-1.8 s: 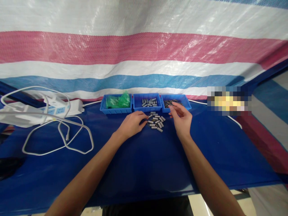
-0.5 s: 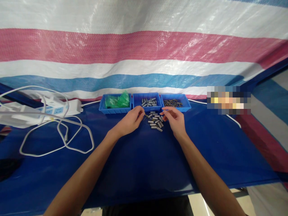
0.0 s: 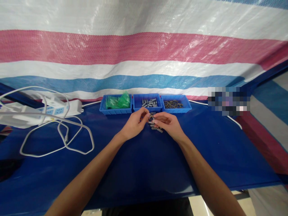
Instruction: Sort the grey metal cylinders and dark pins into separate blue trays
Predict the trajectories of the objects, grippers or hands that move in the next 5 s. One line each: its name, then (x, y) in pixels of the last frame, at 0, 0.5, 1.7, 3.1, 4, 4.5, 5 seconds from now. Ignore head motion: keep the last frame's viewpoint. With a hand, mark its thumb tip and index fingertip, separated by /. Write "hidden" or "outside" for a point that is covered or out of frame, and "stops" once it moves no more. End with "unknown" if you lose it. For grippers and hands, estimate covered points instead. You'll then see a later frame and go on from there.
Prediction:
left hand: (151, 114)/(149, 117) (153, 116)/(152, 120) (149, 125)/(150, 125) (153, 122)/(145, 116) (152, 126)/(155, 125) (147, 122)/(150, 119) (144, 124)/(147, 123)
right hand: (154, 122)/(154, 116) (156, 118)/(157, 116) (169, 109)/(170, 106) (152, 121)/(151, 118) (158, 132)/(159, 119) (153, 124)/(152, 117) (158, 116)/(156, 114)

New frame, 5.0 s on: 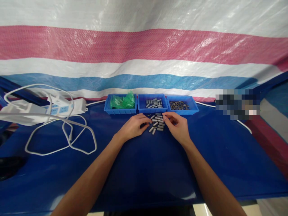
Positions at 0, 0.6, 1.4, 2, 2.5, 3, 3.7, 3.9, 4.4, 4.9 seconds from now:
left hand: (149, 125)/(153, 124) (155, 121)/(153, 117) (154, 120)/(155, 120) (151, 123)/(153, 119) (145, 120)/(152, 116) (151, 117)/(152, 112) (152, 115)/(148, 112) (152, 116)/(147, 112) (155, 119)/(151, 115) (148, 123)/(150, 122)
right hand: (164, 118)/(162, 116) (158, 123)/(157, 117) (159, 122)/(158, 119) (175, 111)/(176, 105) (171, 113)/(173, 107) (171, 113)/(171, 109) (163, 120)/(161, 115) (162, 120)/(161, 115) (158, 123)/(158, 120) (175, 111)/(178, 106)

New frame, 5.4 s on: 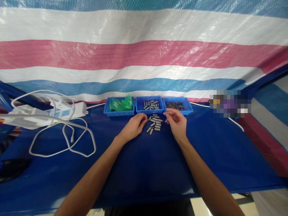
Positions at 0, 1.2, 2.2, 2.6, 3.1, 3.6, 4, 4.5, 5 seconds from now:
grey metal cylinder: hidden hidden hidden (150, 117) (152, 120) (158, 115) hidden hidden hidden
left hand: (148, 121)/(149, 122) (152, 121)/(147, 115) (148, 122)/(151, 120) (149, 117)/(150, 114) (151, 117)/(149, 114) (150, 121)/(153, 121) (149, 122)/(153, 121) (148, 115)/(150, 115) (153, 121)/(149, 114)
right hand: (166, 114)/(167, 110) (156, 122)/(154, 116) (168, 113)/(171, 108) (167, 114)/(168, 110) (153, 124)/(152, 119) (158, 119)/(158, 109) (160, 116)/(160, 112) (158, 118)/(157, 114) (156, 121)/(155, 116)

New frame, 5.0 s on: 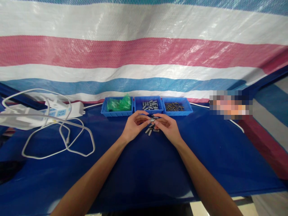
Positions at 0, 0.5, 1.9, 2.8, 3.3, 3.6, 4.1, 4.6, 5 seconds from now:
grey metal cylinder: hidden hidden (147, 117) (155, 112) hidden hidden hidden hidden hidden
left hand: (152, 122)/(148, 115) (151, 120)/(150, 117) (147, 116)/(145, 107) (149, 121)/(151, 117) (152, 128)/(156, 123) (153, 129)/(157, 123) (147, 123)/(148, 123) (150, 120)/(149, 118) (151, 121)/(151, 116)
right hand: (154, 122)/(153, 116) (157, 120)/(156, 115) (156, 120)/(155, 115) (156, 121)/(155, 114) (160, 117)/(160, 111) (160, 117)/(160, 112) (160, 117)/(160, 112) (159, 118)/(158, 113) (155, 123)/(154, 119)

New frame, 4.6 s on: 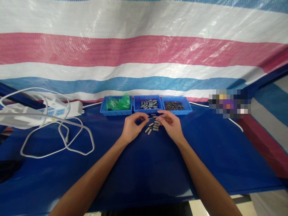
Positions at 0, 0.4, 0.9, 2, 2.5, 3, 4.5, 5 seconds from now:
grey metal cylinder: (149, 131) (149, 131) (149, 131) (149, 131) (149, 131) (149, 131) (147, 118) (146, 119)
left hand: (149, 120)/(148, 117) (150, 120)/(150, 115) (152, 129)/(153, 130) (143, 121)/(146, 121) (148, 119)/(145, 112) (148, 118)/(145, 113) (147, 119)/(146, 115) (147, 117)/(144, 116)
right hand: (158, 118)/(157, 113) (154, 123)/(153, 119) (166, 113)/(169, 105) (163, 115)/(163, 110) (156, 119)/(156, 114) (152, 125)/(152, 118) (160, 116)/(161, 112) (156, 122)/(154, 116)

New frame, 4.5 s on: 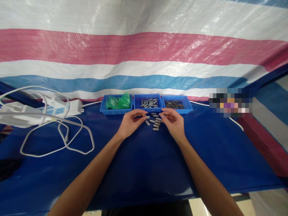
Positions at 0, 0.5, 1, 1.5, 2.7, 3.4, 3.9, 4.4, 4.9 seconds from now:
grey metal cylinder: (148, 123) (148, 123) (148, 123) hidden (149, 122) (146, 115) (150, 120) (152, 121) hidden
left hand: (148, 118)/(147, 114) (147, 115)/(145, 115) (149, 120)/(147, 114) (151, 120)/(149, 119) (149, 122)/(152, 122) (148, 116)/(147, 114) (150, 122)/(146, 116) (151, 121)/(149, 120) (152, 126)/(154, 124)
right hand: (161, 115)/(162, 111) (156, 121)/(154, 114) (154, 123)/(153, 115) (152, 125)/(150, 121) (159, 117)/(156, 114) (156, 119)/(154, 116) (153, 124)/(151, 116) (153, 123)/(152, 120) (160, 117)/(159, 108)

